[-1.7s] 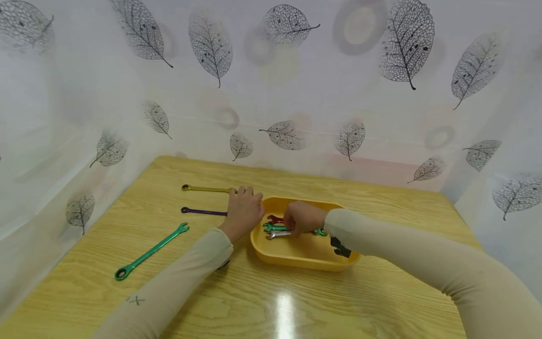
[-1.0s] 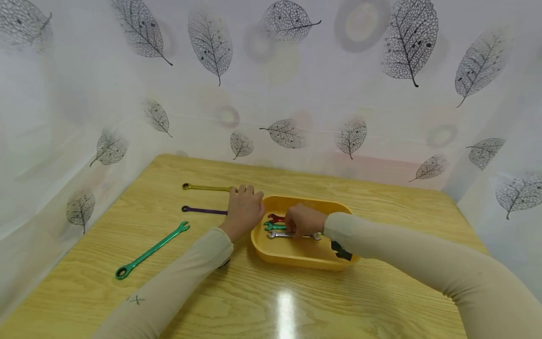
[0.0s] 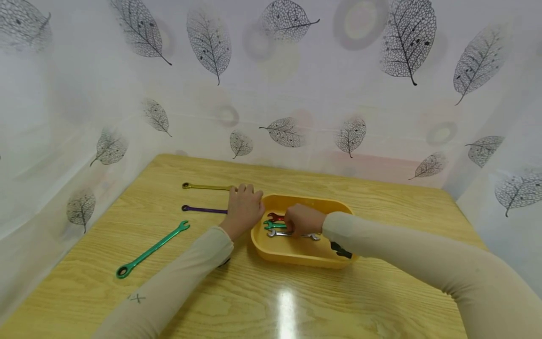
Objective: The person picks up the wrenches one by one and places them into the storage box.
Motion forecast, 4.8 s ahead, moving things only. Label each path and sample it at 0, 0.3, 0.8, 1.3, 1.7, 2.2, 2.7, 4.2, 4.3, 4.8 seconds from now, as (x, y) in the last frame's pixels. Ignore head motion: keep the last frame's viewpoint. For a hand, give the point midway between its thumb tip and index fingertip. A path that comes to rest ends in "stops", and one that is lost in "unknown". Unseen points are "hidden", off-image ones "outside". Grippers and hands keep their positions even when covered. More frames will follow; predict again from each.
right hand: (292, 236) (292, 236) (304, 217) (337, 198) (349, 208) stops

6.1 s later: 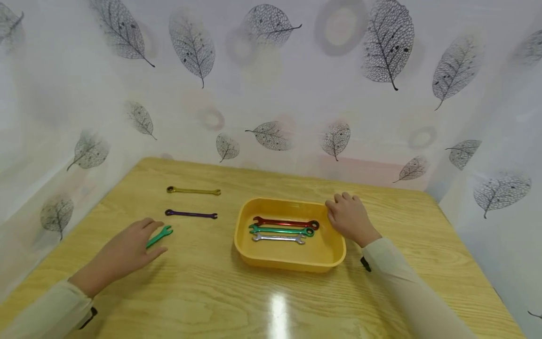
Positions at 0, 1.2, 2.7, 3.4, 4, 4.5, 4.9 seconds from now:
large green wrench: (149, 244) (137, 251) stops
left hand: (164, 239) (145, 249) (143, 252) stops

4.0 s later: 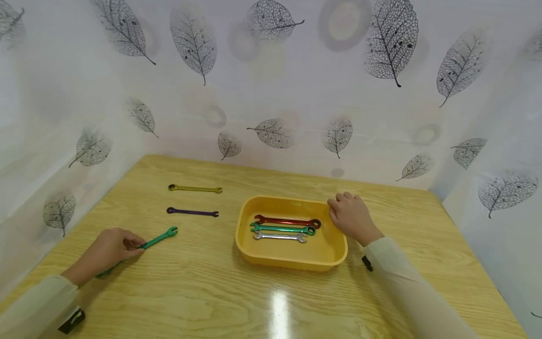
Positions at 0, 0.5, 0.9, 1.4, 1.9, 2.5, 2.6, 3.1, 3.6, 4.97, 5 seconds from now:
large green wrench: (138, 250) (139, 249) (139, 249) (141, 247) (151, 236) (170, 222) (175, 220) (201, 210) (224, 208) (288, 219) (289, 219)
left hand: (143, 251) (143, 251) (142, 253) (144, 249) (153, 240) (172, 225) (176, 223) (201, 214) (225, 212) (288, 222) (289, 222)

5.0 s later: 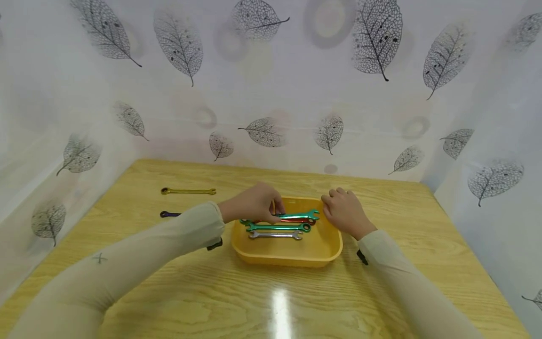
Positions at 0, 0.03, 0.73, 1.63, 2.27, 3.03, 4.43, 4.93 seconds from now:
large green wrench: (280, 218) (282, 218) (288, 227) (290, 236) (296, 235) (295, 243) (291, 244) (291, 244)
left hand: (281, 220) (282, 221) (292, 232) (293, 240) (299, 239) (295, 245) (301, 234) (290, 217)

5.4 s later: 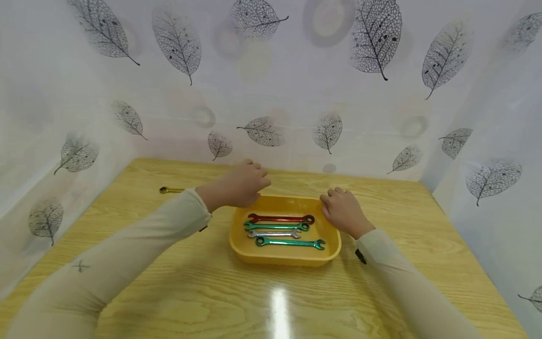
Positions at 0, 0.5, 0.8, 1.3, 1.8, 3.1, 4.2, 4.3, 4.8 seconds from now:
left hand: (262, 192) (229, 182) (205, 185) (189, 189) (189, 201) (181, 215) stops

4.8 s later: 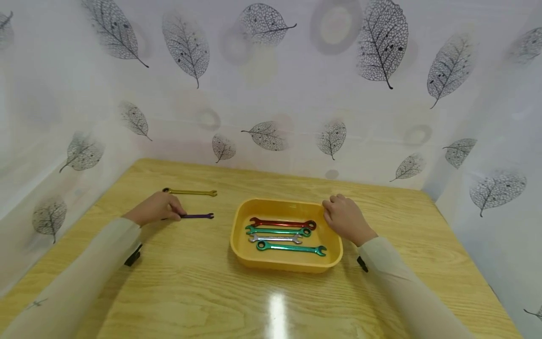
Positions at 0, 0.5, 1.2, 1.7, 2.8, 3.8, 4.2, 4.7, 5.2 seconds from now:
purple wrench: (187, 217) (188, 216) (187, 216) (188, 216) (185, 215) (186, 215) (186, 212) (191, 203) (210, 198)
left hand: (182, 218) (182, 218) (184, 218) (184, 218) (181, 218) (182, 218) (182, 216) (184, 208) (205, 203)

